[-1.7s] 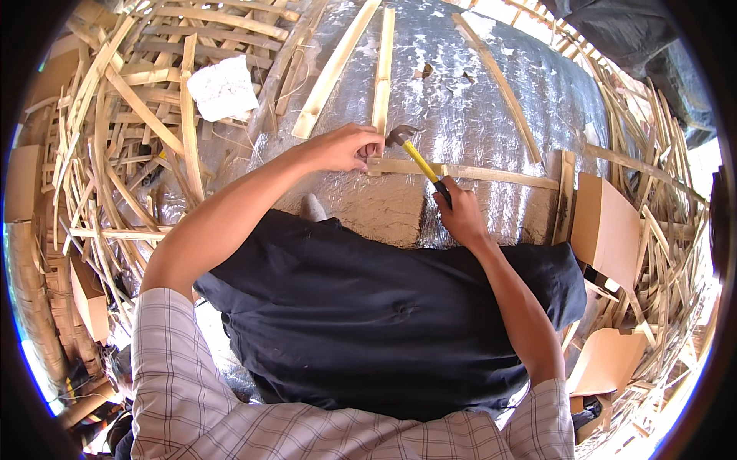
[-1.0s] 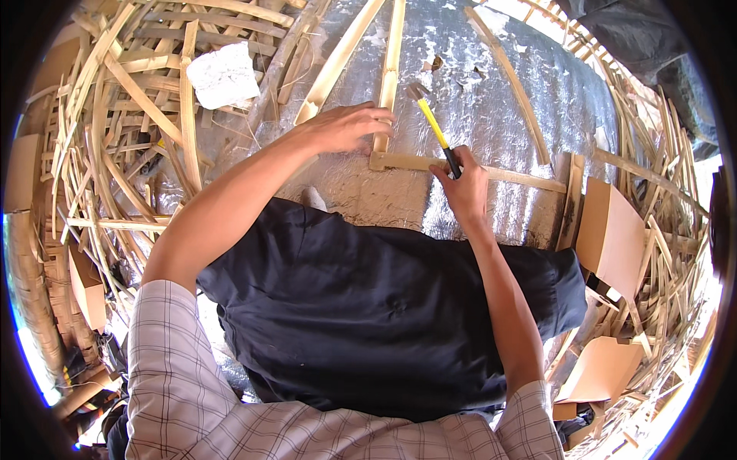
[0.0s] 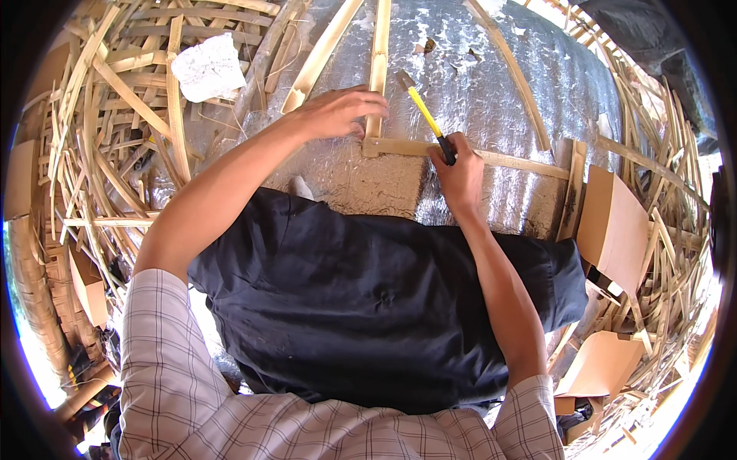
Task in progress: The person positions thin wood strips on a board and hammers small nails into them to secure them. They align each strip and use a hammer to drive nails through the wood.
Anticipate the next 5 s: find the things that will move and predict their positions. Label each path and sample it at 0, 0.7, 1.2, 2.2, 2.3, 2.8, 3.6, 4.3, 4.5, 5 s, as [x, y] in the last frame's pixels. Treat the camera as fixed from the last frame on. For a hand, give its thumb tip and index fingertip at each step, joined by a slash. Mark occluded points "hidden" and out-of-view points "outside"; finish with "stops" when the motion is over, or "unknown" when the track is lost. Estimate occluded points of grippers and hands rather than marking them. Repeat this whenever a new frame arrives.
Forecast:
yellow-handled claw hammer: [427, 116] [419, 114] [418, 115] [432, 152] [416, 165] [407, 166] [414, 160] [416, 160] [413, 163] [430, 153]
left hand: [359, 128]/[383, 118] [372, 147]/[376, 142] [371, 146]/[373, 141] [372, 143]/[376, 140] [374, 142]/[376, 140] [372, 140]/[372, 134] [367, 143]/[355, 123] [366, 143]/[352, 117] stops
right hand: [435, 150]/[447, 146] [432, 151]/[444, 146] [432, 150]/[444, 146] [445, 189]/[455, 189] [438, 198]/[447, 193] [428, 199]/[438, 192] [429, 197]/[439, 191] [427, 197]/[439, 193] [429, 196]/[439, 192] [433, 192]/[443, 186]

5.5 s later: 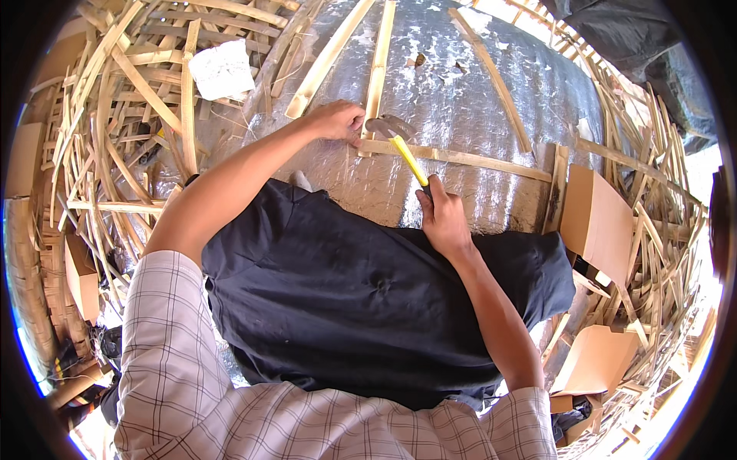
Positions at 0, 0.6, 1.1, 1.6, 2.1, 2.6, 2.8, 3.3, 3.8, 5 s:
yellow-handled claw hammer: [410, 160] [410, 159] [414, 153] [412, 146] [410, 152] [403, 151] [405, 150] [403, 158] [400, 154] [395, 158]
left hand: [359, 145]/[350, 125] [343, 143]/[342, 130] [327, 171]/[328, 164] [360, 139]/[355, 137] [361, 142]/[356, 138] [360, 145]/[353, 141] [361, 145]/[355, 140] [363, 144]/[358, 136] stops
right hand: [418, 194]/[427, 189] [420, 190]/[427, 186] [419, 181]/[426, 179] [416, 178]/[424, 178] [416, 183]/[422, 183] [413, 185]/[419, 184] [414, 184]/[421, 184] [415, 189]/[421, 188] stops

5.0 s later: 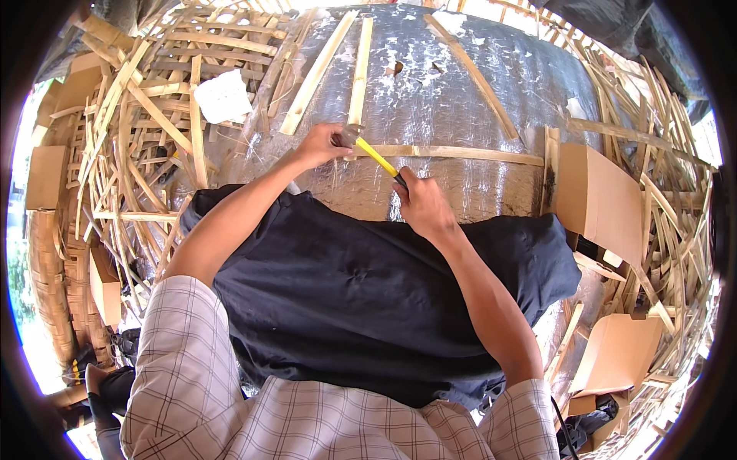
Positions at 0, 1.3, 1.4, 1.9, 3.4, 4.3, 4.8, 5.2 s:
yellow-handled claw hammer: [378, 159] [383, 157] [383, 161] [379, 154] [379, 164] [390, 150] [408, 132] [419, 99]
pale bamboo strip: [359, 83] [362, 83] [360, 83] [357, 84] [361, 84] [363, 84] [370, 76] [375, 65]
tan bamboo strip with a knot: [446, 152] [446, 152] [446, 152] [446, 152] [446, 152] [446, 152] [450, 140] [457, 131]
left hand: [352, 153]/[349, 142] [350, 153]/[342, 146] [350, 153]/[341, 146] [347, 154]/[340, 146] [347, 156]/[339, 150] [352, 155]/[342, 150] [365, 137]/[364, 134] [378, 125]/[377, 119]
right hand: [399, 189]/[404, 180] [401, 186]/[406, 179] [401, 185]/[406, 179] [398, 184]/[405, 179] [399, 187]/[407, 182] [406, 181]/[414, 178] [420, 165]/[427, 165] [431, 131]/[439, 122]

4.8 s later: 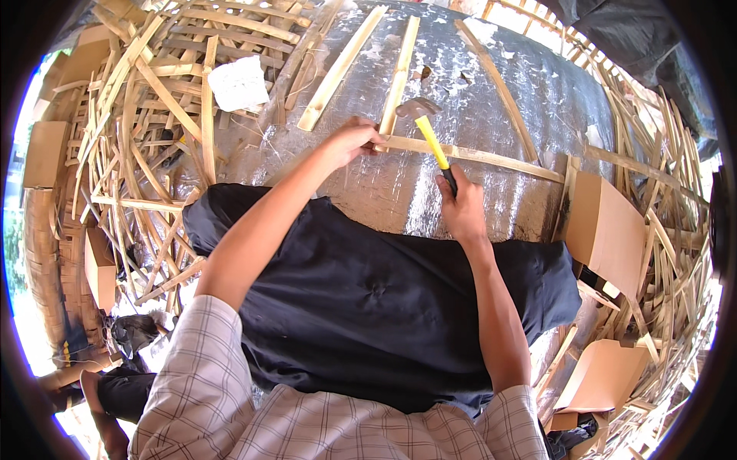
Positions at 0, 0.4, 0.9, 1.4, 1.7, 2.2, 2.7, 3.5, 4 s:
yellow-handled claw hammer: [433, 143] [446, 109] [441, 122] [446, 132] [442, 129] [435, 131] [442, 125] [435, 129] [434, 128]
pale bamboo strip: [400, 78] [407, 68] [413, 68] [419, 67] [423, 73] [419, 77] [410, 68] [400, 71] [402, 71]
tan bamboo strip with a knot: [473, 155] [479, 144] stops
left hand: [386, 140]/[385, 137] [400, 129]/[399, 122] [404, 130]/[404, 125] [407, 137]/[406, 127] [400, 140]/[399, 136] [398, 131]/[395, 137] [400, 126]/[400, 129] [392, 132]/[392, 125] [396, 129]/[392, 121]
right hand: [442, 179]/[448, 179] [454, 144]/[463, 135] [454, 148]/[460, 139] [461, 153]/[463, 141] [457, 154]/[460, 143] [454, 155]/[456, 145] [459, 149]/[462, 138] stops

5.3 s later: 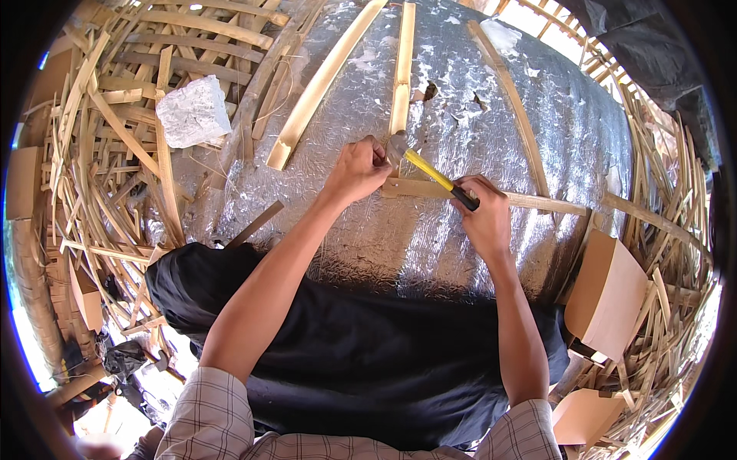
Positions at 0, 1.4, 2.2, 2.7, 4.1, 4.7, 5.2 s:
yellow-handled claw hammer: [430, 170] [428, 173] [559, 163] [568, 172] [439, 213] [454, 213] [427, 219]
brownish bamboo strip: [516, 103] [516, 103] [551, 114] [572, 123] [590, 148] stops
left hand: [386, 167]/[378, 161] [385, 185]/[375, 173] [379, 184]/[374, 174] [384, 180]/[376, 173] [389, 179]/[381, 168] stops
right hand: [457, 196]/[460, 192] [453, 204]/[462, 192] [560, 202]/[569, 192] [562, 203]/[571, 200] [443, 253]/[452, 247] [444, 252]/[453, 249] [434, 257]/[444, 251]

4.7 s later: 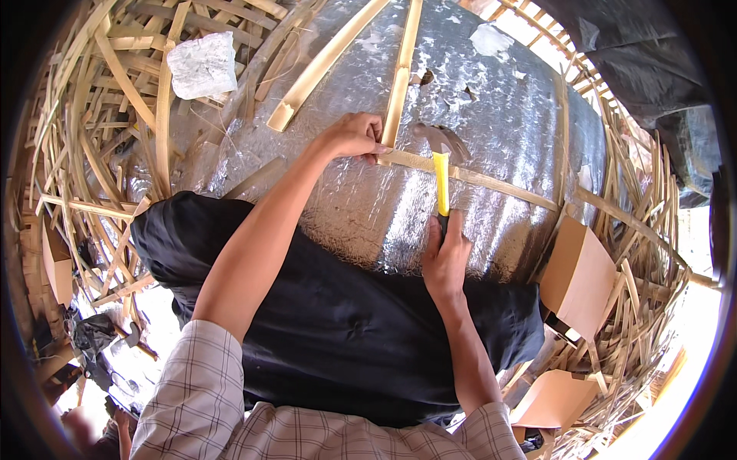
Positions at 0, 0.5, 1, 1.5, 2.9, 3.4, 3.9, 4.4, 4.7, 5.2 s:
yellow-handled claw hammer: [442, 184] [417, 189] [427, 188] [434, 183] [421, 187] [439, 177] [423, 185] [427, 180] stops

